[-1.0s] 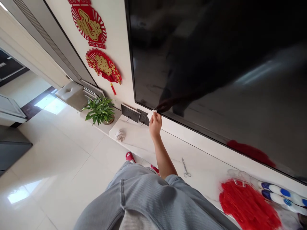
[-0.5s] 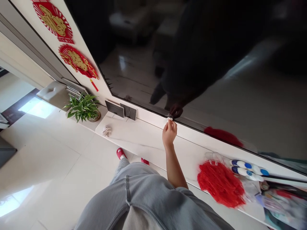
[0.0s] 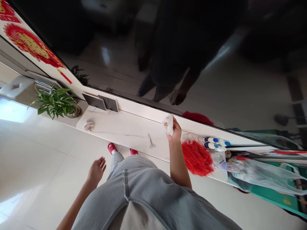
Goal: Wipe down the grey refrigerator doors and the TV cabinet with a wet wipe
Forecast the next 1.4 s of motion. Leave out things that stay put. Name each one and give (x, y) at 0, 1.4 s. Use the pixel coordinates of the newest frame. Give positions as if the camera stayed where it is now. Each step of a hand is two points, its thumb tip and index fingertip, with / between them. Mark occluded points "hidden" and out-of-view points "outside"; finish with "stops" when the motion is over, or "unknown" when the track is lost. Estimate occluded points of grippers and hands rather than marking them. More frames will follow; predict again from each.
white wet wipe: (169, 124) (170, 117)
left hand: (102, 153)/(106, 154) (91, 162)/(93, 161)
right hand: (172, 120)/(170, 118) (174, 117)/(174, 111)

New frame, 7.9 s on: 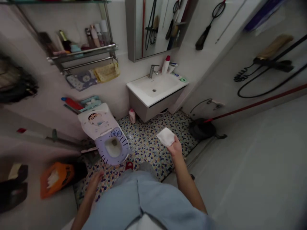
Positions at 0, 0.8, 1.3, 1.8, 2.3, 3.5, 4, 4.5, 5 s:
white wet wipe: (166, 136) (171, 93) (162, 81) (159, 81) stops
right hand: (174, 135)/(170, 131) (175, 91)/(173, 89) (165, 78)/(163, 78) (159, 79)/(158, 79) (158, 79)/(159, 80) (159, 80)/(158, 81) (163, 79)/(162, 80) (161, 80)/(159, 82) (156, 79)/(155, 82)

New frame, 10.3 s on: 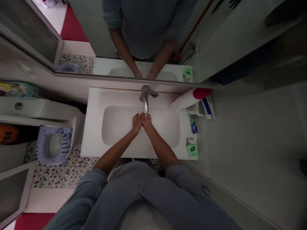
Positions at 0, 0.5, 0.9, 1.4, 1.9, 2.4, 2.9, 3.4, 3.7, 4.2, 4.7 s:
white wet wipe: (143, 117) hidden hidden hidden hidden hidden hidden (66, 166) (20, 224) outside outside
left hand: (139, 115)/(138, 114) (141, 114)/(140, 111) (148, 105)/(148, 95) (147, 111)/(150, 104) (129, 133)/(131, 129) (122, 145)/(124, 140) (86, 189)/(90, 181) outside/(44, 222) outside outside outside

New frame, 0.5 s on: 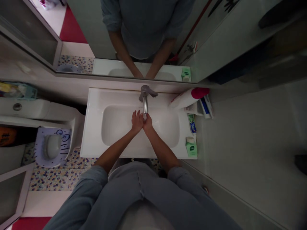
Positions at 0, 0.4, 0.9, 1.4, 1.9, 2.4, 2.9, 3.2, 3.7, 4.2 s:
white wet wipe: hidden hidden hidden hidden hidden hidden (65, 167) (18, 227) outside outside
left hand: (141, 114)/(140, 111) (148, 104)/(148, 95) (147, 111)/(150, 104) (129, 133)/(131, 129) (122, 145)/(124, 140) (86, 190)/(90, 182) outside/(43, 225) outside outside outside

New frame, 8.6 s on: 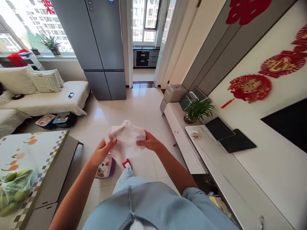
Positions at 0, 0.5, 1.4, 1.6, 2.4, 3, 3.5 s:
white wet wipe: (127, 139) (120, 77) (103, 52) (104, 58) (103, 47) (102, 45) (98, 42)
left hand: (117, 139)/(122, 139) (107, 78)/(109, 79) (96, 51)/(97, 52) (98, 54)/(99, 60) (97, 48)/(97, 49) (97, 52)/(102, 48) (97, 42)/(99, 42)
right hand: (137, 146)/(134, 137) (130, 75)/(128, 79) (110, 49)/(111, 51) (108, 56)/(111, 60) (109, 41)/(110, 45) (102, 38)/(105, 41) (99, 47)/(100, 47)

